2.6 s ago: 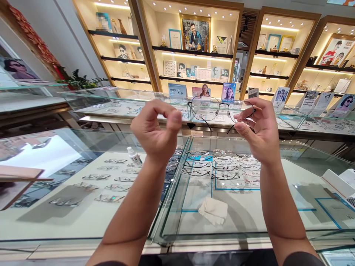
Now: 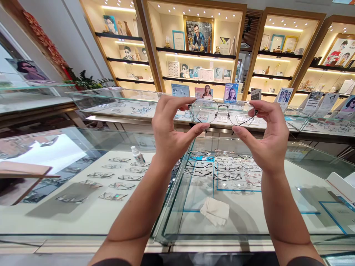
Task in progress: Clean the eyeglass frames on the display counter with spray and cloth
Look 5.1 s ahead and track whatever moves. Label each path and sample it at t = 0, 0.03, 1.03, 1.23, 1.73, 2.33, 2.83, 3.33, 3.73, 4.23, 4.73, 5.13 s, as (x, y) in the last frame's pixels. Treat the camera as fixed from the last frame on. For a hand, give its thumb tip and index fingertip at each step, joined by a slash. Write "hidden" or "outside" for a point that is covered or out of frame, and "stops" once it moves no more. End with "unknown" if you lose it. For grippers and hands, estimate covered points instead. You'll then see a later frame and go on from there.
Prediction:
thin black round-rimmed eyeglasses: (223, 113) (223, 113) (220, 111) (220, 110) (218, 110) (215, 109) (214, 110) (218, 112) stops
left hand: (211, 128)/(196, 101) (211, 128)/(196, 101) (216, 127)/(194, 100) (213, 124)/(191, 95) (210, 121)/(190, 97) (212, 124)/(184, 93) (210, 119)/(183, 90) (214, 123)/(187, 91) (217, 126)/(192, 97) (212, 119)/(195, 94) (214, 122)/(191, 91) (213, 126)/(186, 98)
right hand: (233, 126)/(248, 105) (233, 126)/(248, 105) (233, 125)/(243, 103) (235, 122)/(244, 98) (231, 122)/(244, 99) (227, 123)/(239, 99) (248, 114)/(242, 102) (251, 112)/(241, 107) (248, 110)/(242, 110) (251, 111)/(246, 110) (251, 114)/(247, 106) (246, 110)/(242, 108)

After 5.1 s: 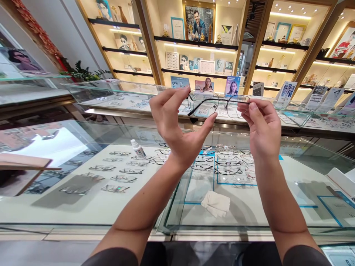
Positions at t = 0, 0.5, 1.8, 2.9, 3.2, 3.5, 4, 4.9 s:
thin black round-rimmed eyeglasses: (220, 105) (219, 103) (217, 104) (213, 134) (212, 120) (209, 126) (204, 135) (206, 141)
left hand: (215, 119)/(187, 89) (213, 115)/(185, 86) (210, 114)/(187, 83) (216, 120)/(216, 128) (217, 119)/(218, 131) (175, 126)/(173, 128) (176, 148)/(170, 151) (169, 162)/(171, 161)
right hand: (250, 103)/(246, 101) (251, 106)/(246, 99) (250, 106)/(243, 104) (216, 135)/(213, 128) (219, 127)/(218, 129) (213, 129)/(215, 131) (207, 136)/(207, 138) (206, 137)/(205, 139)

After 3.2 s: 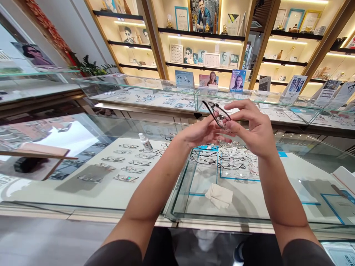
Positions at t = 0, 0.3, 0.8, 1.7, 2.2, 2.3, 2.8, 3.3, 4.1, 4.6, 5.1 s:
thin black round-rimmed eyeglasses: (217, 115) (214, 121) (208, 130) (210, 136) hidden hidden hidden hidden hidden hidden hidden
thin metal eyeglasses with dark temples: hidden hidden hidden (181, 147) (205, 136) (216, 140) (216, 145) (220, 149) (210, 140) (212, 137) (215, 140)
left hand: (222, 114)/(223, 126) (181, 121)/(179, 123) (181, 143)/(175, 146) (174, 156)/(176, 155) (203, 136)/(199, 137) (216, 138)/(210, 139) (217, 147)/(212, 146) (219, 150)/(217, 146) (210, 138)/(205, 135) (214, 144)/(211, 139) (215, 145)/(213, 141)
right hand: (224, 122)/(223, 125) (218, 125)/(220, 127) (211, 131)/(211, 133) (210, 133)/(209, 134) (220, 144)/(222, 143) (220, 146)/(221, 145) (216, 149)/(219, 152) (220, 147)/(223, 150) (222, 149)/(226, 152) (216, 152)/(211, 148) (223, 147)/(225, 133)

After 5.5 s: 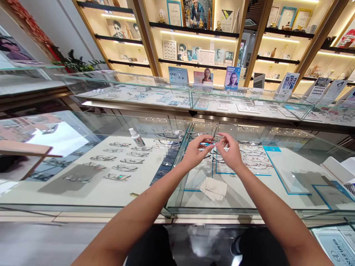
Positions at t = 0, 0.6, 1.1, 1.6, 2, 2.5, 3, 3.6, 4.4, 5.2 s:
thin metal eyeglasses with dark temples: (216, 138) (213, 138) (220, 138) (226, 134) (221, 134) (213, 144) (220, 136) (222, 134) stops
small white spray bottle: (136, 137) (136, 137) (136, 137) (136, 139) (183, 128) (199, 141) (201, 142) (143, 127) (137, 138) (138, 139)
left hand: (214, 145)/(213, 140) (215, 145)/(209, 139) (155, 123)/(144, 118) (144, 139)/(137, 135) (174, 114)/(183, 126) (200, 129)/(203, 146) (209, 137)/(204, 146) (152, 127)/(149, 125) (150, 141)/(141, 134) (142, 137)/(127, 132)
right hand: (216, 143)/(216, 134) (209, 149)/(208, 140) (217, 140)/(214, 138) (223, 135)/(219, 136) (219, 137)/(216, 141) (210, 147)/(207, 153) (216, 140)/(211, 146) (219, 137)/(215, 142) (218, 137)/(213, 142) (221, 135)/(216, 140)

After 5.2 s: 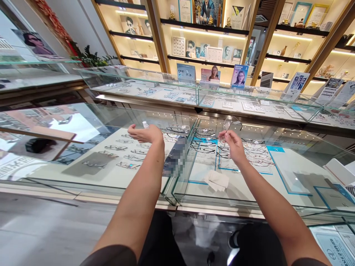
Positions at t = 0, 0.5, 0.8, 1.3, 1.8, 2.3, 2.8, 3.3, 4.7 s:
thin metal eyeglasses with dark temples: (229, 129) (235, 124) (236, 124) (235, 125) (230, 127) (226, 130) (224, 130) (224, 130) (223, 133)
cream cleaning cloth: (216, 180) (216, 180) (216, 180) (217, 182) (214, 142) (217, 140) (217, 141) (220, 143) (221, 148)
left hand: (151, 130)/(137, 125) (174, 120)/(166, 114) (216, 168)/(215, 166) (224, 173)/(227, 169) (210, 137)/(212, 137) (219, 141)/(213, 142) (223, 141)/(218, 139) (225, 143)/(223, 145) (224, 149)/(220, 150)
right hand: (225, 132)/(220, 136) (232, 127)/(226, 130) (233, 126)/(227, 129) (232, 126)/(226, 130) (229, 129)/(223, 133) (225, 132)/(221, 136) (222, 134)/(219, 138) (223, 134)/(219, 137) (222, 137)/(222, 139)

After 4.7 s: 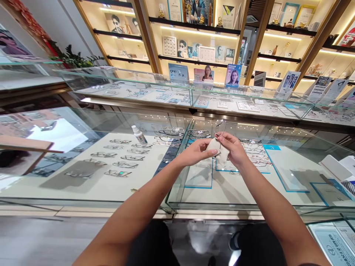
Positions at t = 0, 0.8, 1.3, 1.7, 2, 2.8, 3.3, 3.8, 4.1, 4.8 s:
thin metal eyeglasses with dark temples: (219, 134) (216, 143) (213, 139) (213, 137) (213, 143) (213, 140) (226, 132) (223, 134) (216, 139) (209, 113)
cream cleaning cloth: (217, 150) (214, 150) (207, 137) (210, 135) (207, 139) (204, 134) (215, 161) (221, 177) stops
left hand: (221, 151)/(217, 152) (221, 146)/(214, 151) (204, 127)/(206, 138) (212, 142)/(212, 137) (211, 139)/(209, 141) (200, 126)/(206, 135) (223, 156)/(216, 159) (217, 152)/(212, 153) (220, 147)/(212, 126) (216, 125)/(200, 102)
right hand: (219, 138)/(218, 140) (217, 139)/(216, 141) (212, 143)/(215, 147) (212, 146)/(214, 149) (208, 152)/(204, 151) (212, 146)/(214, 150) (228, 133)/(228, 138) (231, 133)/(232, 139) (224, 142)/(226, 148) (232, 116)/(229, 118)

